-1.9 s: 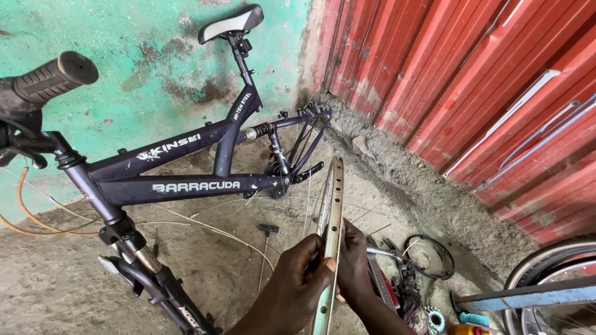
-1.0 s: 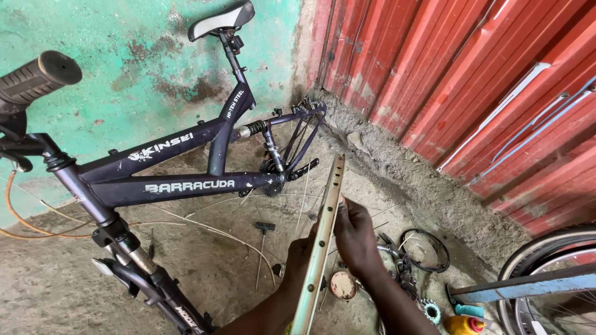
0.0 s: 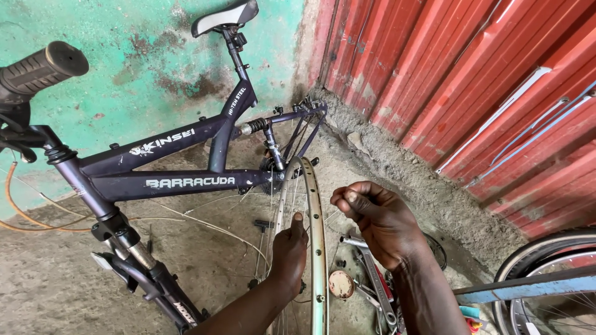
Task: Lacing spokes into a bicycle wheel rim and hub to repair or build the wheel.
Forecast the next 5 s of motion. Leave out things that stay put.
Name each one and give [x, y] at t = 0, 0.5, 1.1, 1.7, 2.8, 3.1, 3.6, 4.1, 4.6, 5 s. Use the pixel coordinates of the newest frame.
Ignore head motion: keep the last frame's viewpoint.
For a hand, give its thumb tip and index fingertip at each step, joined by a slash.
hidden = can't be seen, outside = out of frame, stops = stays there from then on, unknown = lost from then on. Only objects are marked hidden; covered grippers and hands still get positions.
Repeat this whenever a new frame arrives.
silver bicycle wheel rim with spokes: [311, 244] [311, 245] [308, 247] [318, 246] [318, 247] [317, 247] [318, 248] [326, 246] stops
small metal spoke nipple: [339, 194] [331, 197] [330, 203] [326, 215] [328, 217] [328, 218] hidden hidden hidden hidden
left hand: [299, 215]/[294, 248] [293, 199]/[307, 231] [303, 194]/[314, 200] [316, 201]/[328, 220] [319, 201]/[320, 229] [319, 201]/[319, 231] [307, 209]/[313, 230] [324, 220]/[314, 243] [338, 234]/[326, 238] [349, 245]/[330, 239]
right hand: [348, 197]/[348, 194] [343, 200]/[337, 193] [336, 206]/[330, 200] [332, 214]/[328, 216] [333, 215]/[333, 219] [334, 217]/[331, 218] [330, 219]/[331, 218] [341, 218]/[340, 219] [347, 223]/[342, 221] [352, 225]/[350, 228]

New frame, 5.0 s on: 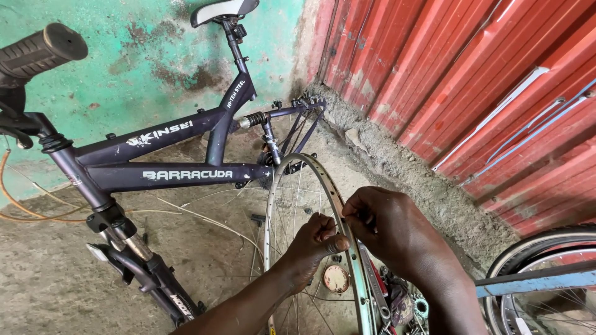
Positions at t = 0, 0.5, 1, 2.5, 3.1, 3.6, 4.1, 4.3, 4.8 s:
left hand: [348, 240]/[328, 234] [349, 239]/[326, 233] [336, 222]/[335, 234] [326, 213]/[347, 222] [327, 211]/[323, 239] [330, 212]/[342, 230] [305, 200]/[307, 214] [308, 197]/[307, 213] [327, 205]/[330, 220]
right hand: [351, 221]/[349, 223] [349, 220]/[345, 221] [345, 220]/[349, 223] [340, 218]/[349, 226] [339, 224]/[344, 224] [348, 226]/[343, 227] [336, 228]/[330, 209] [339, 237]/[332, 214] [334, 231]/[325, 225]

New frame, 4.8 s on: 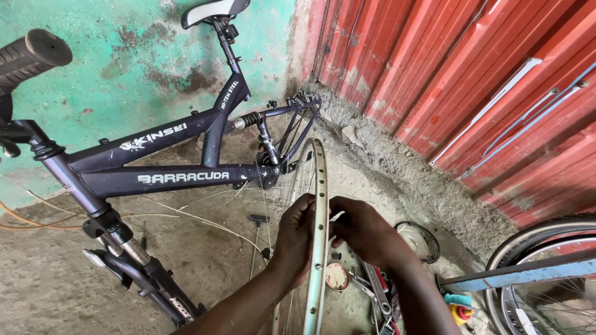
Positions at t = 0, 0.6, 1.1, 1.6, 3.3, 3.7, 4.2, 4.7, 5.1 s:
silver bicycle wheel rim with spokes: [317, 236] [313, 238] [315, 237] [299, 235] [310, 227] [307, 238] [310, 246] stops
small metal spoke nipple: hidden hidden hidden hidden hidden [360, 263] [330, 189] [318, 195] [316, 197]
left hand: [322, 202]/[325, 217] [315, 207]/[330, 207] [293, 214]/[323, 217] [299, 197]/[298, 226] [306, 217]/[291, 245] [304, 221]/[294, 251] [309, 224]/[296, 259] stops
right hand: [330, 228]/[320, 222] [334, 225]/[323, 257] [332, 216]/[320, 238] [399, 237]/[395, 231] [348, 284]/[351, 281] [367, 263]/[361, 262] [336, 192]/[331, 188] [322, 197]/[324, 203] [322, 200]/[321, 203]

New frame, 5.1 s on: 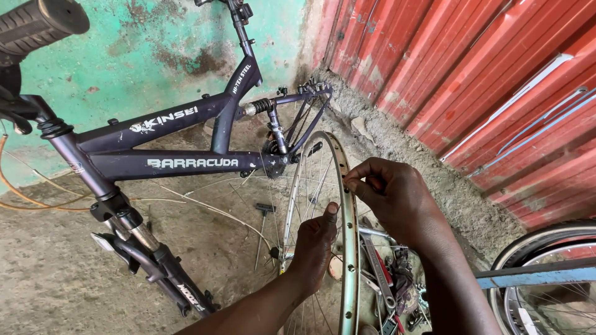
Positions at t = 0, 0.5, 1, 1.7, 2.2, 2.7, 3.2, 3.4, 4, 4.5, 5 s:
right hand: [351, 183]/[349, 187] [348, 187]/[352, 190] [351, 188]/[351, 191] [354, 188]/[353, 191] [354, 189]/[356, 194] [353, 190]/[358, 192] [355, 190]/[355, 192] [355, 190]/[359, 194] [354, 190]/[358, 193] [357, 189]/[356, 189] [361, 192]/[354, 190]

